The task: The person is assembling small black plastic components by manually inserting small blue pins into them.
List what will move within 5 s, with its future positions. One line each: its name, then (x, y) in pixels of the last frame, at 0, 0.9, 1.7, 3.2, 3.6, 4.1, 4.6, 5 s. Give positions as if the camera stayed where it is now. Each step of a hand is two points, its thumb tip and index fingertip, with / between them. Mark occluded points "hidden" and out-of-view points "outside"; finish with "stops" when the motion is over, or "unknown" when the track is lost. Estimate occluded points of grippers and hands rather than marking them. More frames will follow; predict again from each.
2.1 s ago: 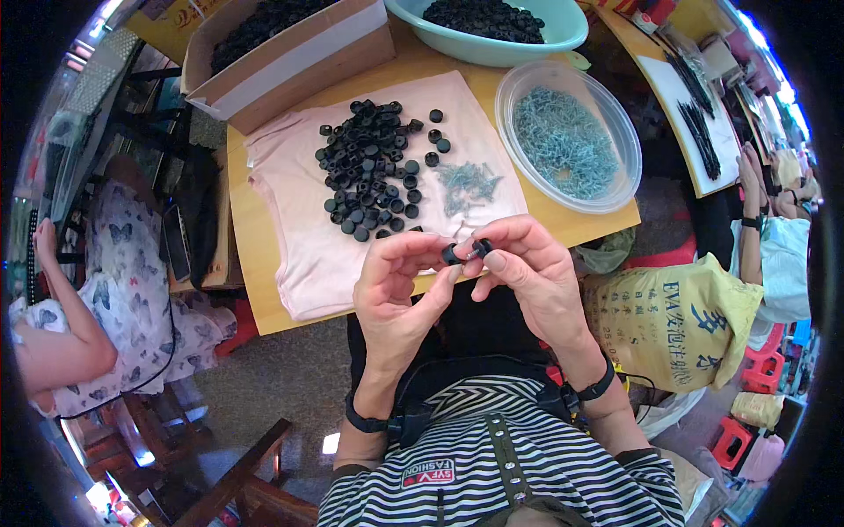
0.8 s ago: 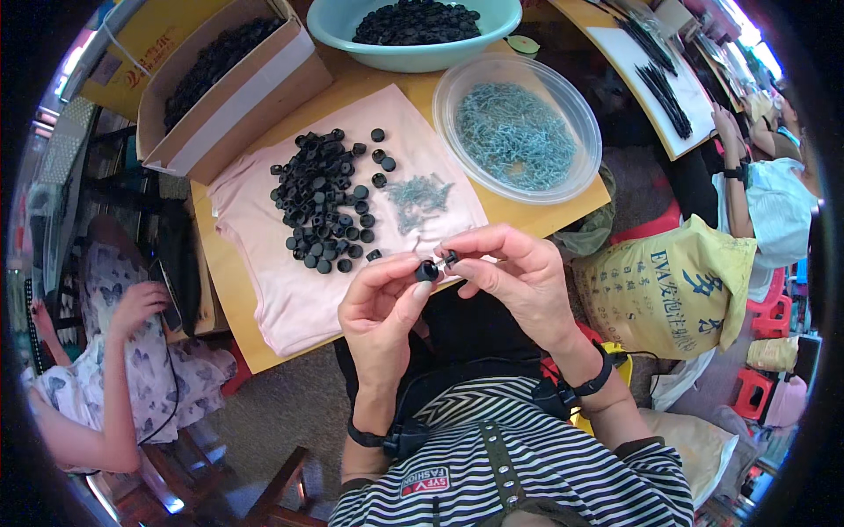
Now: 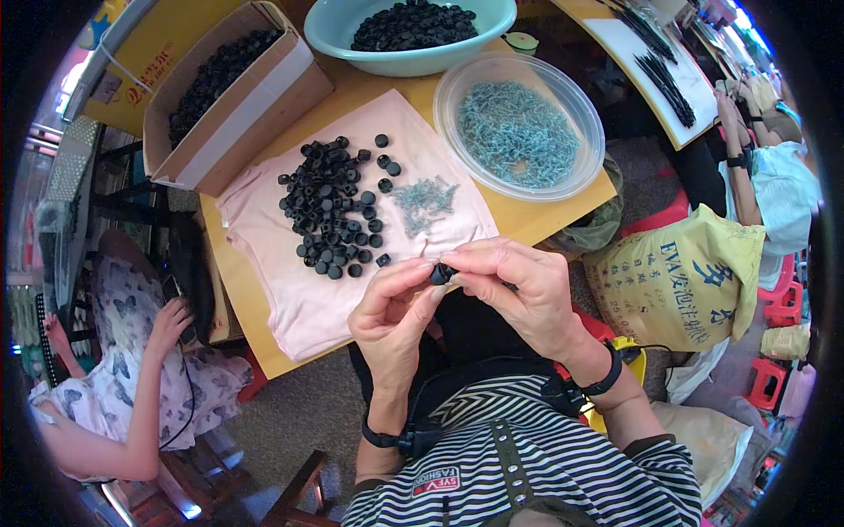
black round plastic cap: (439, 275) (443, 266) (454, 269) (451, 262) (454, 257) (460, 264) (464, 266) (465, 270)
black plastic insert with pins: (447, 270) (447, 262) (456, 266) (454, 259) (456, 254) (463, 259) (468, 264) (467, 267)
left hand: (435, 292)/(421, 267) (443, 284)/(428, 262) (453, 286)/(442, 273) (453, 281)/(442, 268) (456, 277)/(443, 261) (462, 281)/(453, 267) (466, 286)/(457, 272) (466, 292)/(455, 276)
right hand: (461, 282)/(451, 255) (461, 274)/(446, 246) (464, 273)/(453, 249) (465, 269)/(453, 243) (475, 265)/(462, 241) (480, 261)/(473, 246) (484, 276)/(478, 252) (485, 283)/(476, 256)

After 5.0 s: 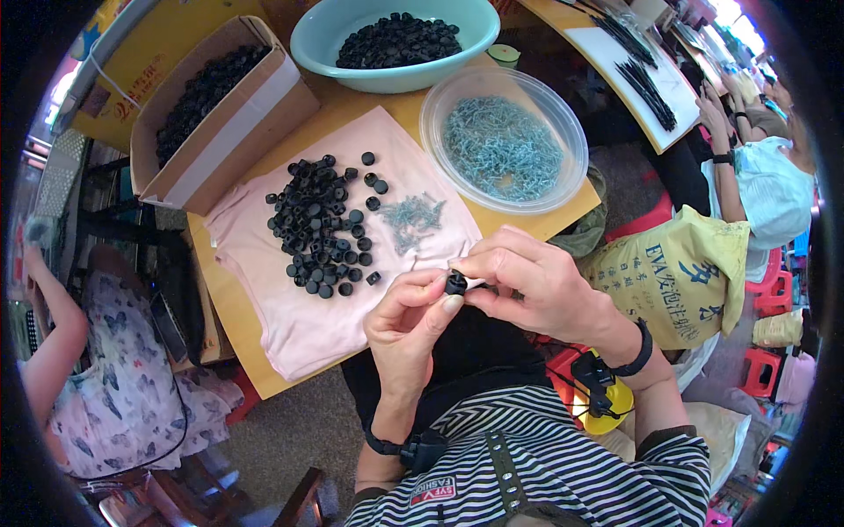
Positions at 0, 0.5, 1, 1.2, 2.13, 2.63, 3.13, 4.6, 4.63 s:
black round plastic cap: (455, 283) (487, 273) (499, 274) (496, 276) (480, 278) (478, 279) stops
black plastic insert with pins: (458, 281) (511, 248) (529, 242) (528, 246) (492, 274) (493, 277) (498, 273) (475, 281) (475, 282)
left hand: (457, 305)/(445, 289) (486, 294)/(476, 267) (499, 295)/(487, 266) (497, 297)/(482, 266) (478, 296)/(468, 266) (476, 297)/(464, 271) (471, 301)/(458, 269) (464, 298)/(455, 274) (463, 298)/(454, 274)
right hand: (476, 295)/(466, 270) (522, 252)/(506, 237) (546, 237)/(526, 232) (544, 245)/(525, 236) (506, 290)/(501, 268) (502, 291)/(499, 264) (511, 287)/(502, 261) (481, 291)/(481, 260) (480, 291)/(480, 261)

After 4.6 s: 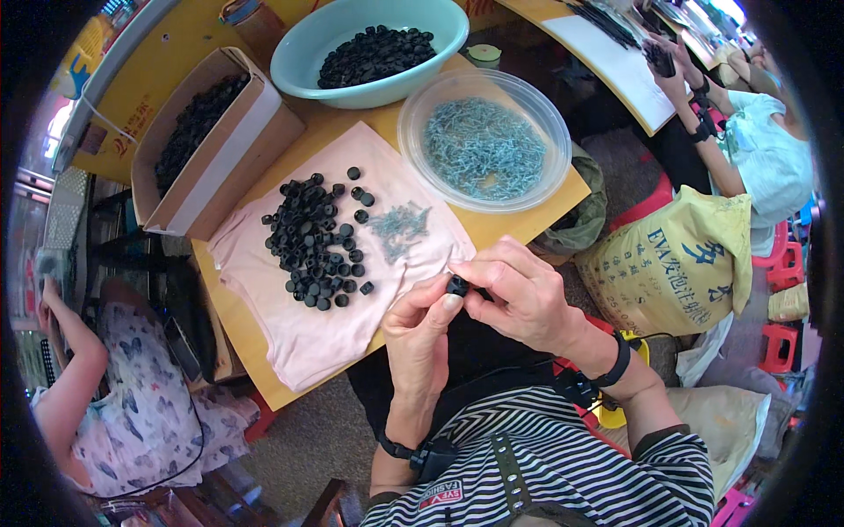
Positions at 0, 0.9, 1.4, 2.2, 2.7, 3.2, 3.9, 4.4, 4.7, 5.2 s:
black round plastic cap: (456, 285) (455, 302) (438, 266) hidden hidden hidden hidden hidden hidden hidden
black plastic insert with pins: (460, 285) (458, 301) (441, 266) hidden hidden hidden hidden hidden hidden hidden
left hand: (451, 302)/(440, 279) (450, 317)/(443, 296) (346, 319)/(362, 298) (311, 301)/(299, 284) (311, 298)/(293, 281) (306, 310)/(287, 293) (301, 309)/(285, 293) (306, 305)/(293, 289) (310, 303)/(297, 288) (332, 307)/(301, 283)
right hand: (466, 293)/(460, 264) (465, 313)/(458, 293) (446, 274)/(436, 249) (380, 13)/(398, 23) (458, 268)/(450, 251) (454, 276)/(438, 257) (414, 238)/(400, 213) (404, 240)/(402, 223) (404, 236)/(400, 216) (320, 191)/(317, 168)

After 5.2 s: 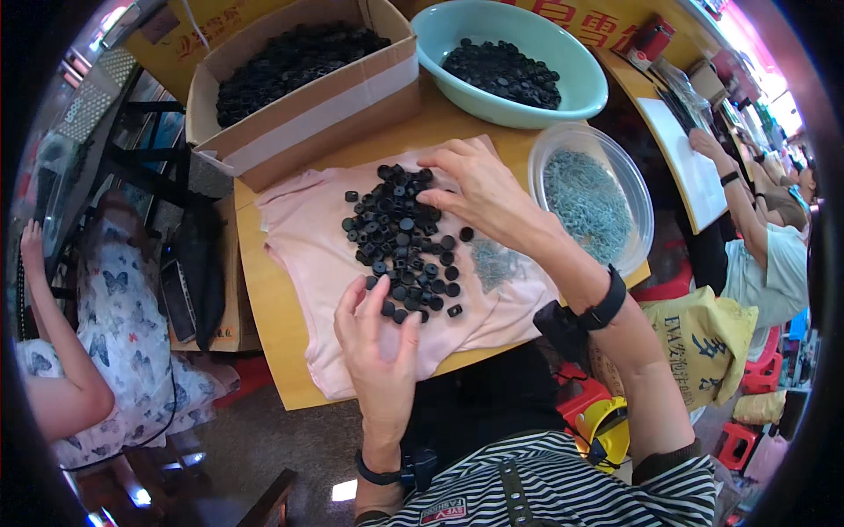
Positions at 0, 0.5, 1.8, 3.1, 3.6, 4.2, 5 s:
small black plastic insert: hidden hidden (421, 192) hidden hidden (551, 307) (538, 324)
small blue pin: hidden hidden hidden hidden hidden (540, 298) (537, 329)
left hand: (409, 320)/(382, 284) (417, 314)/(380, 270) (403, 307)/(376, 276) (522, 281)/(519, 270) (519, 283)/(518, 274) (533, 304)/(533, 297) (527, 335)/(530, 326)
right hand: (432, 190)/(433, 163) (414, 252)/(401, 221) (427, 194)/(426, 183) (544, 319)/(540, 301) (543, 317)/(543, 302) (559, 319)/(553, 298) (555, 323)/(530, 312)

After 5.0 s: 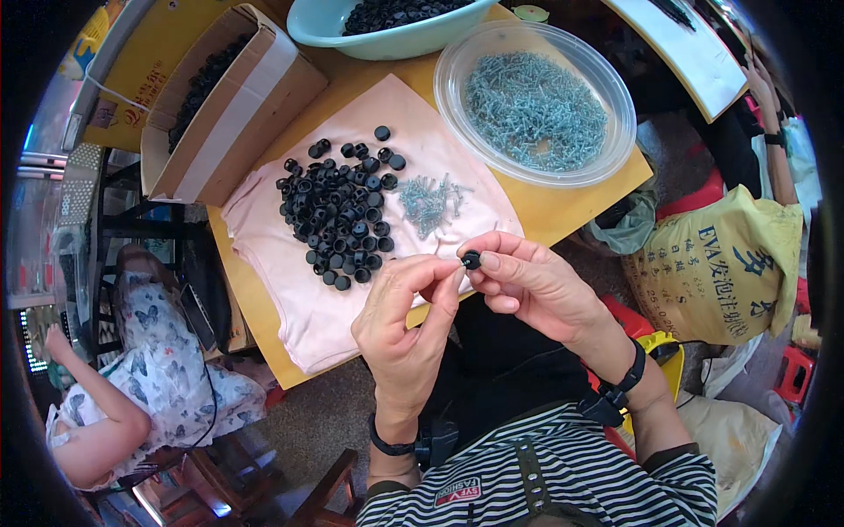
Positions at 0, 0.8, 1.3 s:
small black plastic insert: (471, 261) (481, 277) (481, 239)
small blue pin: (462, 266) (477, 282) hidden
left hand: (452, 276)/(448, 264) (468, 290)/(463, 270) (399, 191)/(394, 176)
right hand: (491, 255)/(461, 247) (497, 278)/(478, 267) (493, 248)/(481, 233)

